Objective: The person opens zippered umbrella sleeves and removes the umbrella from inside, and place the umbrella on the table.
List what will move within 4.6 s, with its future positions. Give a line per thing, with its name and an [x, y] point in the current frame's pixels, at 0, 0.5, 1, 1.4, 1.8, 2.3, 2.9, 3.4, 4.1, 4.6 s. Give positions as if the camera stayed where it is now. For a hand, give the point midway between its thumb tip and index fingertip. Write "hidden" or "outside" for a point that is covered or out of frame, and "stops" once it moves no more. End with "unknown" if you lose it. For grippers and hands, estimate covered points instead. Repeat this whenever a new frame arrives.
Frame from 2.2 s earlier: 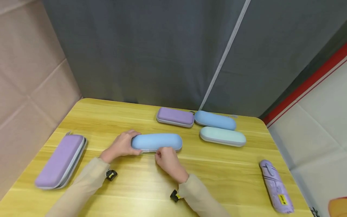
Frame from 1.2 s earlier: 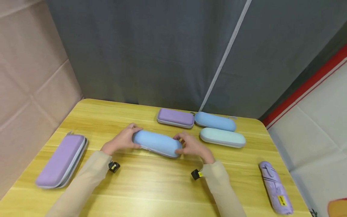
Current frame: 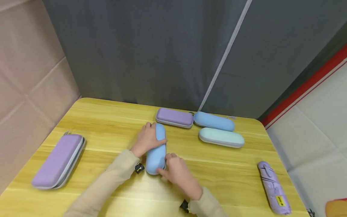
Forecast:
light blue zippered case: [156, 149] [153, 149] [150, 150] [148, 149] [148, 150] [146, 149] [117, 152] [96, 156] [78, 155] [75, 155]
blue folded umbrella: hidden hidden [158, 150] [158, 150] [158, 150] [160, 148] [191, 155] [222, 163] [254, 177] [255, 179]
large purple zippered case: [59, 162] [59, 162] [59, 162] [59, 162] [59, 162] [59, 162] [59, 162] [59, 162] [40, 161] [39, 161]
left hand: [160, 131] [153, 133] [145, 133] [144, 134] [145, 137] [141, 135] [108, 138] [93, 141] [78, 144] [71, 144]
right hand: [161, 167] [161, 154] [156, 148] [153, 152] [155, 145] [159, 143] [192, 149] [224, 158] [256, 172] [257, 173]

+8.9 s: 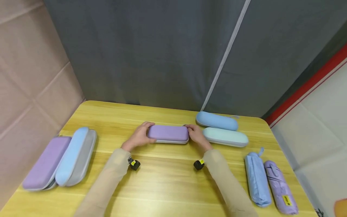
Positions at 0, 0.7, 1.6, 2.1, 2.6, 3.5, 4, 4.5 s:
small purple zippered case: [168, 134] [168, 135] [167, 135] [167, 135] [167, 137] [165, 139] [162, 141] [162, 142]
left hand: [154, 132] [154, 133] [154, 135] [153, 136] [154, 144] [161, 149] [154, 131] [162, 129]
right hand: [186, 127] [185, 129] [190, 135] [191, 143] [183, 145] [173, 152] [174, 150] [174, 149]

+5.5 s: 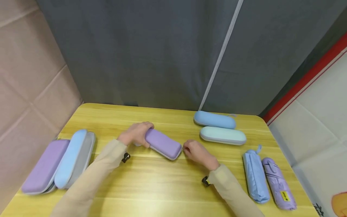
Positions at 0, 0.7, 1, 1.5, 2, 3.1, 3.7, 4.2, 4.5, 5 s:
left hand: [151, 137] [151, 141] [150, 141] [150, 142] [150, 142] [151, 144] [151, 146] [151, 146] [151, 144] [151, 134]
right hand: [184, 152] [186, 151] [186, 151] [186, 152] [186, 153] [183, 162] [163, 162] [165, 149] [177, 147] [174, 160]

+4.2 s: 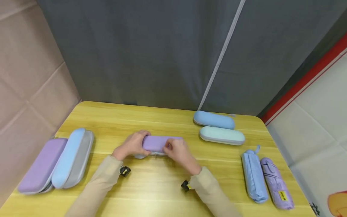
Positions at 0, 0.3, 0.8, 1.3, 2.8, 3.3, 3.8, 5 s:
small purple zippered case: [162, 145] [163, 146] [162, 148] [161, 150] [153, 148] [151, 148] [151, 148] [122, 151]
plain purple folded umbrella: hidden hidden hidden hidden [161, 149] [161, 150] [162, 148] [200, 155]
left hand: [150, 146] [151, 143] [151, 134] [163, 131] [148, 144] [147, 146] [147, 146] [111, 146]
right hand: [164, 149] [176, 146] [174, 160] [167, 164] [160, 147] [158, 146] [161, 141] [201, 146]

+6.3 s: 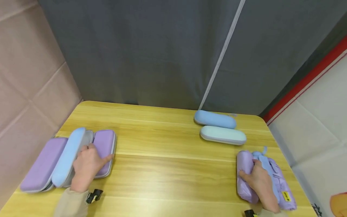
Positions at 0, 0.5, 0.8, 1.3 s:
left hand: [100, 156] [118, 139] [158, 132] [193, 130]
right hand: [250, 167] [246, 162] [243, 146] [242, 136]

